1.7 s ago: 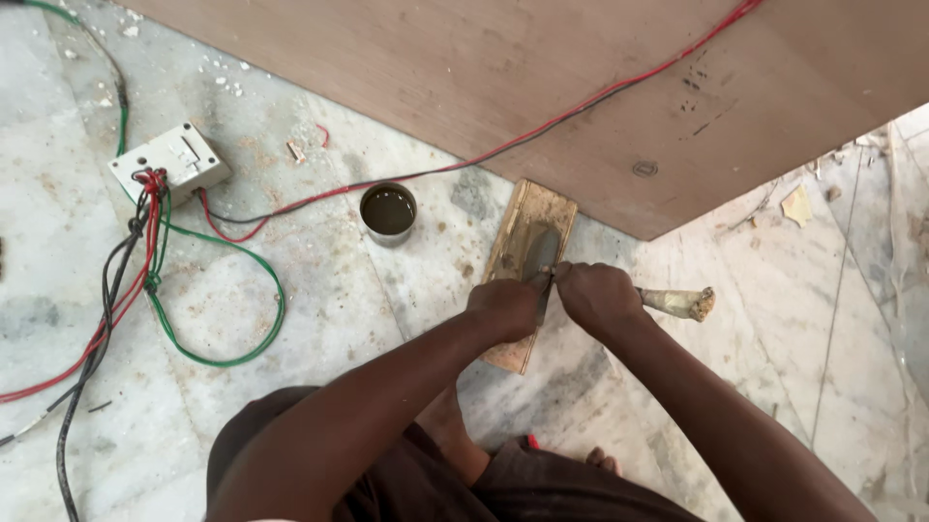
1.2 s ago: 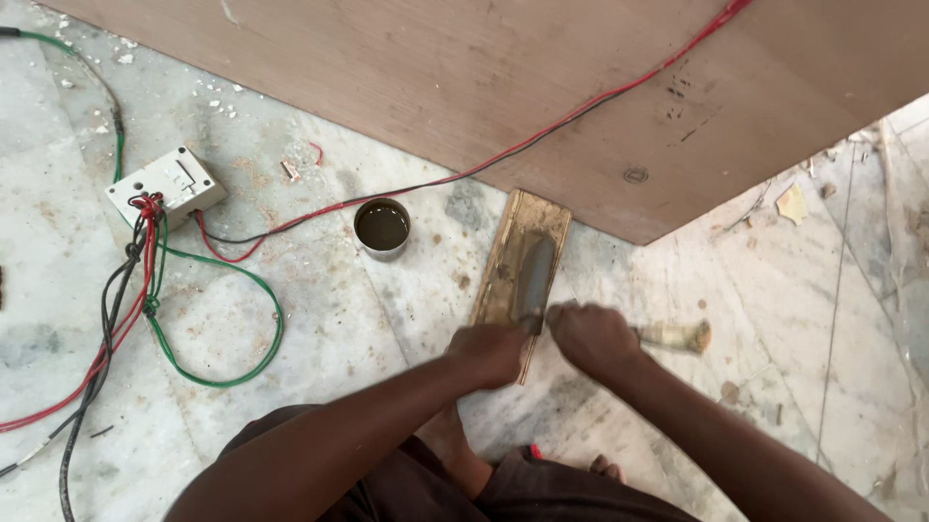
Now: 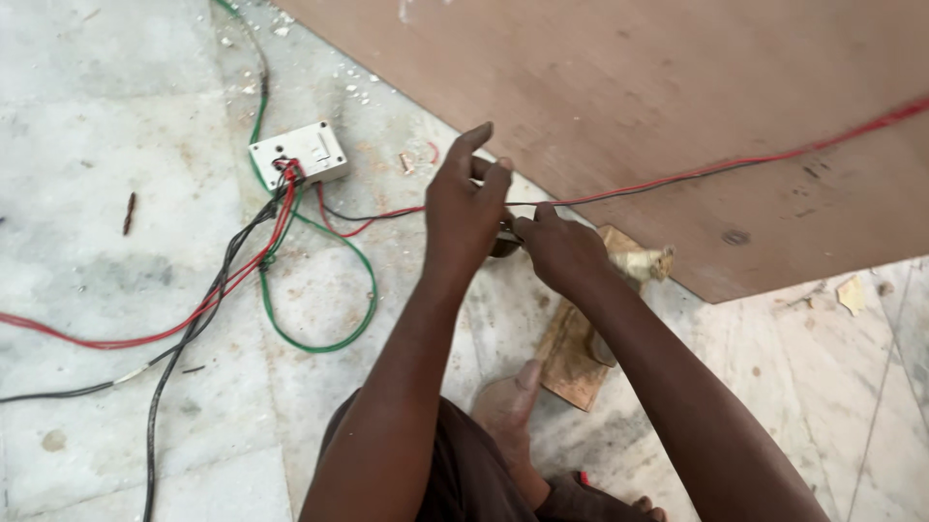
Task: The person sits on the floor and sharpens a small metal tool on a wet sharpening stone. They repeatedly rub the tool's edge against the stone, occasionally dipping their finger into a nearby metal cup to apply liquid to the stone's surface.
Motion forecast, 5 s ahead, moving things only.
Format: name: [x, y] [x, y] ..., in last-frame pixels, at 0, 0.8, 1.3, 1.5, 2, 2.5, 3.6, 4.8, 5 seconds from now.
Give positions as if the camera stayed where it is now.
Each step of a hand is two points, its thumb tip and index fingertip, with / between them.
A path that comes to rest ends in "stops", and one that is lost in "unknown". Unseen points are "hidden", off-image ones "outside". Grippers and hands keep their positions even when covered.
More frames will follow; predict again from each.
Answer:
metal chisel with green and cream handle: [584, 246] [654, 294] [690, 366] [683, 371] [677, 370] [685, 349] [687, 337] [677, 345] [678, 362]
left hand: [504, 167]/[487, 130] [526, 176]/[510, 143] [572, 248]/[569, 222] [570, 251]/[569, 227] [569, 263]/[569, 240] [597, 382]/[605, 318] [584, 368]/[601, 305] [580, 359]/[587, 331] [583, 354]/[595, 326]
right hand: [535, 242]/[518, 227] [597, 274]/[591, 260] [636, 337]/[628, 322] [636, 344]/[627, 322] [630, 339]/[623, 317] [632, 330]/[632, 331] [634, 327]/[629, 321] [628, 331]/[628, 326] [625, 348]/[622, 344]

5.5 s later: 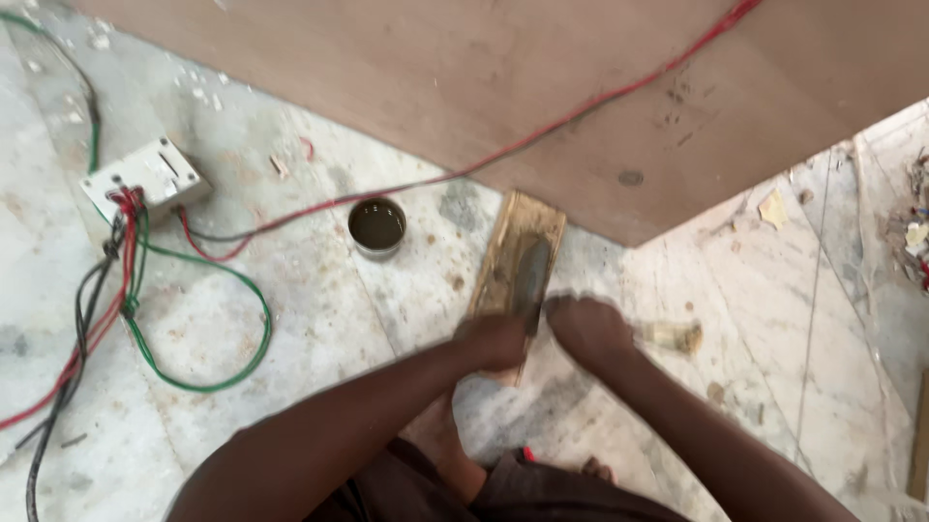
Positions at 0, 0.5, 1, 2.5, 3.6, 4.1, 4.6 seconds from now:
left hand: [512, 355]/[532, 311] [516, 336]/[533, 287] [513, 350]/[533, 303] [531, 329]/[533, 291] [533, 338]/[525, 326] [522, 346]/[536, 304] [532, 337]/[543, 308]

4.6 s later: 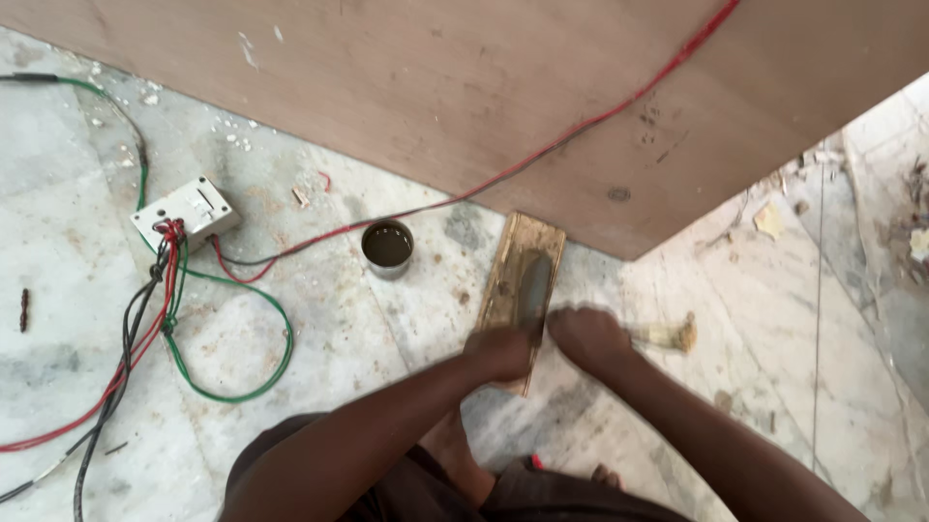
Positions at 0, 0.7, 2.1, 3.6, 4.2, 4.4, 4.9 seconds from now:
metal chisel with green and cream handle: [610, 329] [633, 295] [574, 381] [573, 311] [539, 268] [534, 265] [580, 304]
left hand: [533, 353]/[543, 326] [544, 311]/[556, 272] [497, 325]/[477, 288] [543, 302]/[537, 279] [559, 306]/[553, 267] [547, 303]/[541, 264] [568, 337]/[556, 302]
right hand: [565, 329]/[565, 326] [587, 282]/[581, 278] [577, 326]/[554, 336] [565, 299]/[558, 310] [495, 271]/[485, 265] [490, 274]/[487, 270] [536, 292]/[536, 272]

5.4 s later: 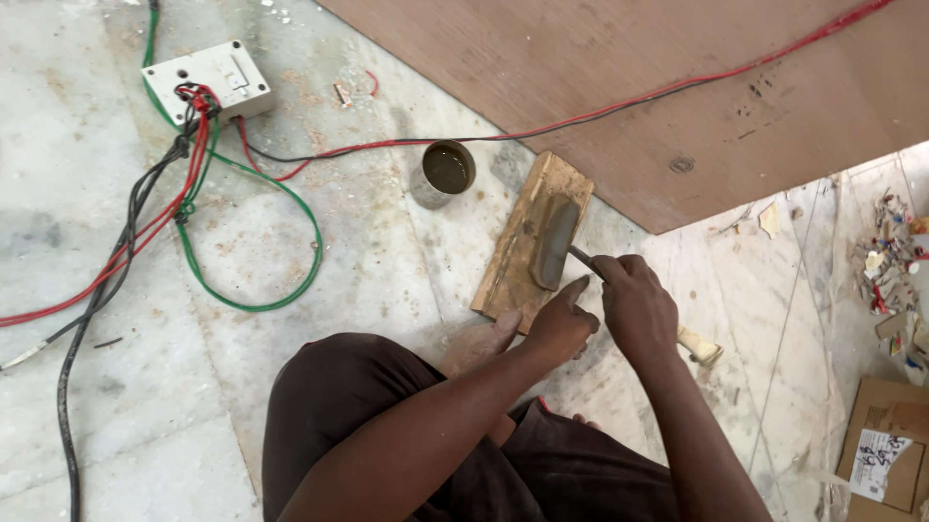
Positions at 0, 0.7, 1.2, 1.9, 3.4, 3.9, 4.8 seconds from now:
metal chisel with green and cream handle: [644, 303] [644, 307] [641, 310] [632, 313] [631, 338] [637, 332] [639, 328]
left hand: [592, 327]/[586, 282] [587, 315]/[570, 281] [588, 309]/[585, 273] [607, 308]/[614, 281] [647, 323]/[652, 281] [644, 319]/[653, 264] [649, 324]/[637, 268]
right hand: [607, 286]/[595, 261] [614, 284]/[611, 255] [617, 284]/[616, 254] [622, 285]/[619, 259] [657, 315]/[642, 309] [638, 307]/[641, 303] [634, 311]/[652, 296]

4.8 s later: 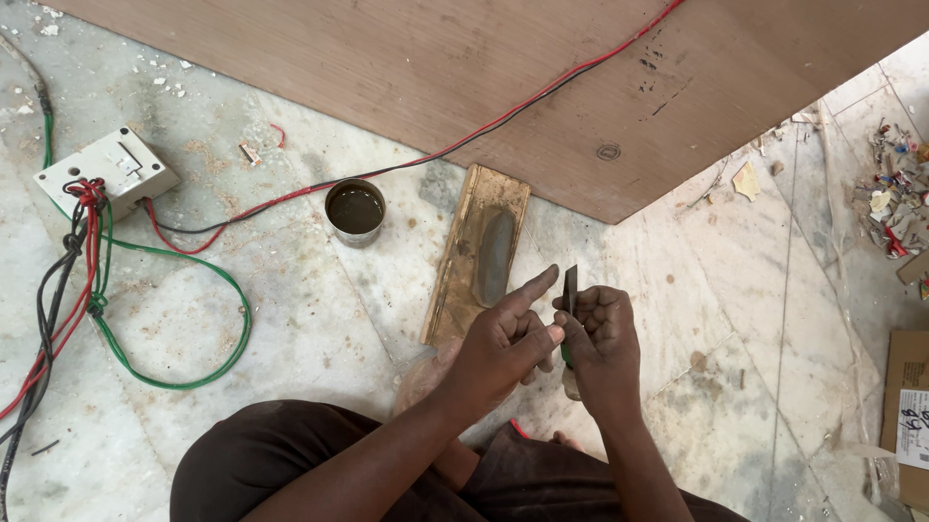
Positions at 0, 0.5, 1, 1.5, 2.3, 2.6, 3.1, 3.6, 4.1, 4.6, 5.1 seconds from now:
metal chisel with green and cream handle: [570, 334] [573, 334] [578, 341] [580, 334] [573, 334] [572, 334] [576, 342] [575, 349] [567, 346] [568, 342] [576, 353]
left hand: [558, 335]/[551, 273] [560, 336]/[554, 273] [534, 313]/[533, 250] [432, 264]/[446, 240] [438, 255]/[454, 237] [438, 260]/[453, 247] [531, 276]/[514, 276] [566, 291]/[557, 284] [590, 326]/[586, 263] [578, 332]/[616, 288] [584, 329]/[575, 315]
right hand: [564, 317]/[579, 298] [557, 315]/[582, 300] [561, 309]/[585, 298] [568, 303]/[585, 293] [561, 302]/[575, 294] [560, 303]/[575, 292] [598, 310]/[587, 302] [598, 323]/[587, 308] [581, 316]/[581, 302] [579, 314]/[578, 305] [608, 333]/[587, 313]

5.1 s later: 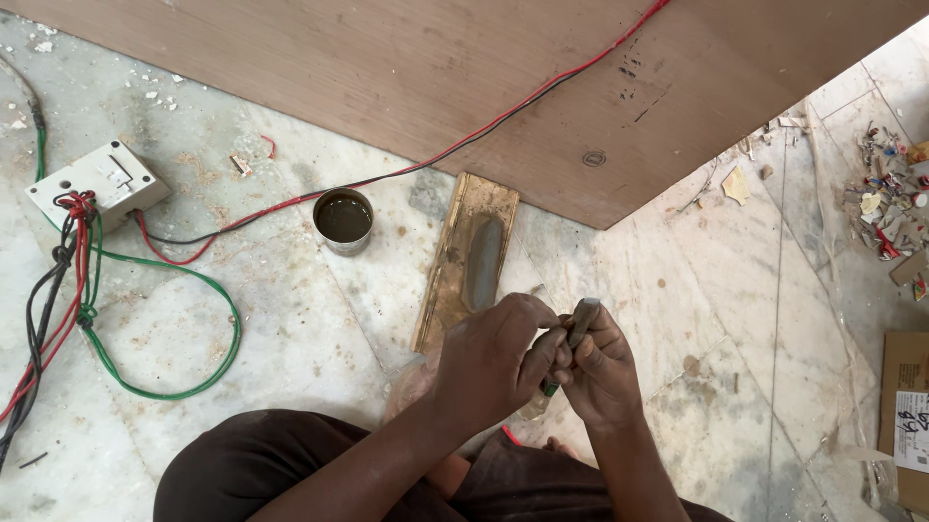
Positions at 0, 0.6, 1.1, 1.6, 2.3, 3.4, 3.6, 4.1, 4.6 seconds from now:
metal chisel with green and cream handle: [559, 361] [556, 366] [545, 364] [540, 362] [540, 367] [538, 373] [542, 381] [542, 382] [584, 310]
left hand: [558, 337]/[549, 323] [567, 345]/[545, 337] [550, 317]/[536, 333] [555, 322]/[520, 331] [566, 334]/[534, 329] [499, 284]/[529, 311] [489, 279]/[528, 309] [487, 274]/[529, 306] [471, 309]/[465, 304]
right hand: [590, 340]/[569, 321] [583, 352]/[569, 325] [566, 351]/[556, 335] [549, 347]/[555, 340] [565, 350]/[552, 330] [563, 353]/[538, 345] [572, 352]/[543, 345] [568, 353]/[542, 344] [534, 297]/[529, 283]

